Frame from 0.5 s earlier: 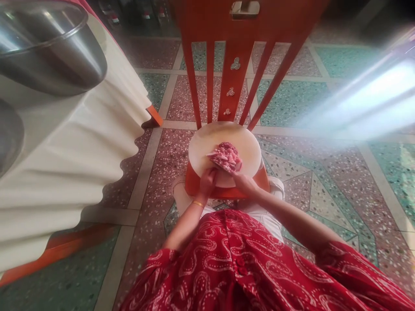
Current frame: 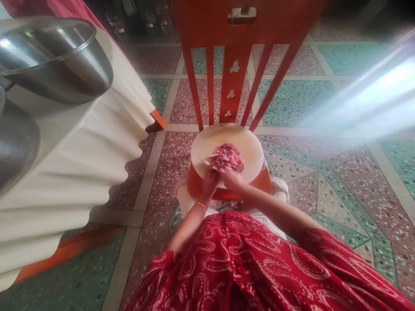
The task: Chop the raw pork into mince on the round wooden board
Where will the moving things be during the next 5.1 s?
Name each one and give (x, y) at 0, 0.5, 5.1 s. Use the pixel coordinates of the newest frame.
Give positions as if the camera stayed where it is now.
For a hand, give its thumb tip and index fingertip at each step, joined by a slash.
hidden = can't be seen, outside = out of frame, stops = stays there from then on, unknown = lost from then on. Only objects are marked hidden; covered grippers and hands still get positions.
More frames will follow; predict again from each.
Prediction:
steel cleaver: (215, 168) (217, 168) (241, 149)
right hand: (225, 177)/(221, 172) (226, 178)/(223, 175) (249, 165)/(248, 165)

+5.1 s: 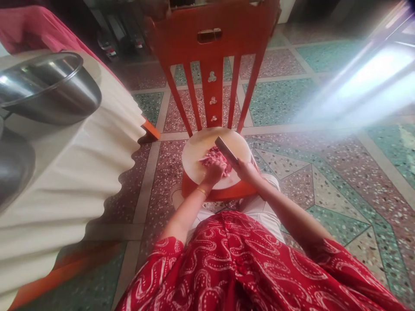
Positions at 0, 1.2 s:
steel cleaver: (226, 150) (213, 167)
right hand: (234, 165)/(235, 164) (226, 179)/(220, 165)

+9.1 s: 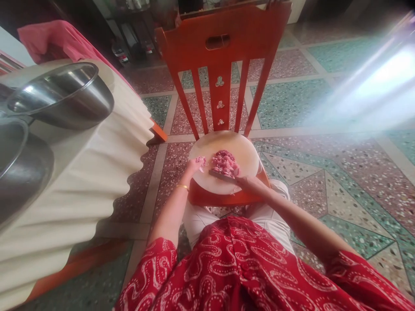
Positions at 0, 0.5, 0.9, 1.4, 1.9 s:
steel cleaver: hidden (218, 166) (217, 166) (222, 153) hidden
left hand: (204, 160)/(203, 164) (213, 177)/(210, 176) (236, 193)/(239, 189) (216, 164)/(217, 164) (206, 176)/(204, 174)

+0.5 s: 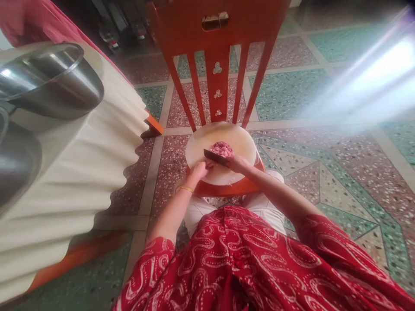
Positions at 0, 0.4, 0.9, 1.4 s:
steel cleaver: (215, 157) (215, 158) (220, 144) hidden
left hand: (210, 168)/(207, 167) (233, 183)/(237, 180) (214, 155)/(215, 155) (203, 168)/(201, 166)
right hand: (226, 164)/(224, 160) (228, 164)/(226, 163) (229, 154)/(230, 155) unknown

